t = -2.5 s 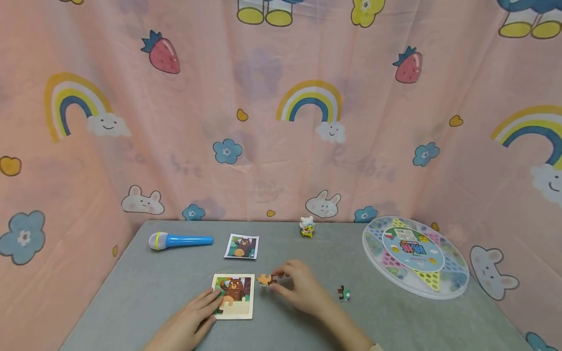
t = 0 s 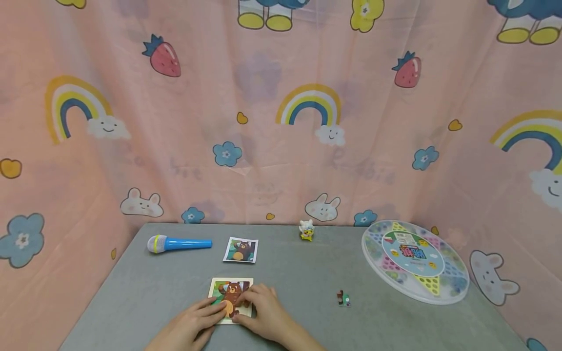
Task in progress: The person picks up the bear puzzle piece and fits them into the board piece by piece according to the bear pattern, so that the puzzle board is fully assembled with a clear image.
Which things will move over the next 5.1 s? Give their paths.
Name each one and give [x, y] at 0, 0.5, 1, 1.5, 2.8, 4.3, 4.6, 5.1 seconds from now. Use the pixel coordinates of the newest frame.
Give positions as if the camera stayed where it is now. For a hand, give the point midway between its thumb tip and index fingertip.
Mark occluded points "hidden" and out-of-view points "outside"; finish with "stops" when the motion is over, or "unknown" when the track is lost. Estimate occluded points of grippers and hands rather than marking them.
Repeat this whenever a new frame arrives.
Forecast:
right hand: [242, 311] [242, 312] [243, 308] [278, 282] [352, 292] stops

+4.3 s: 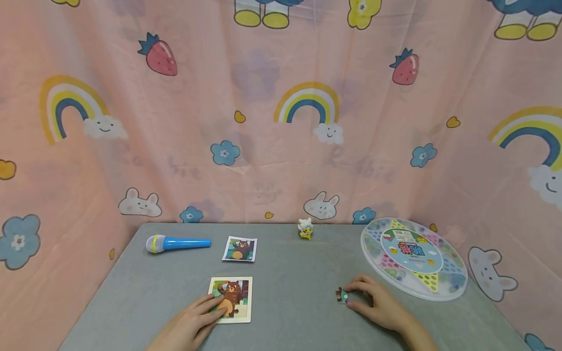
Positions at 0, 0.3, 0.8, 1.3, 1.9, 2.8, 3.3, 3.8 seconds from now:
green and brown puzzle piece: [342, 295] [341, 295] [341, 292] [314, 282] [261, 286] [242, 308] stops
right hand: [351, 295] [350, 294] [348, 291] [322, 282] [272, 286] [251, 308] stops

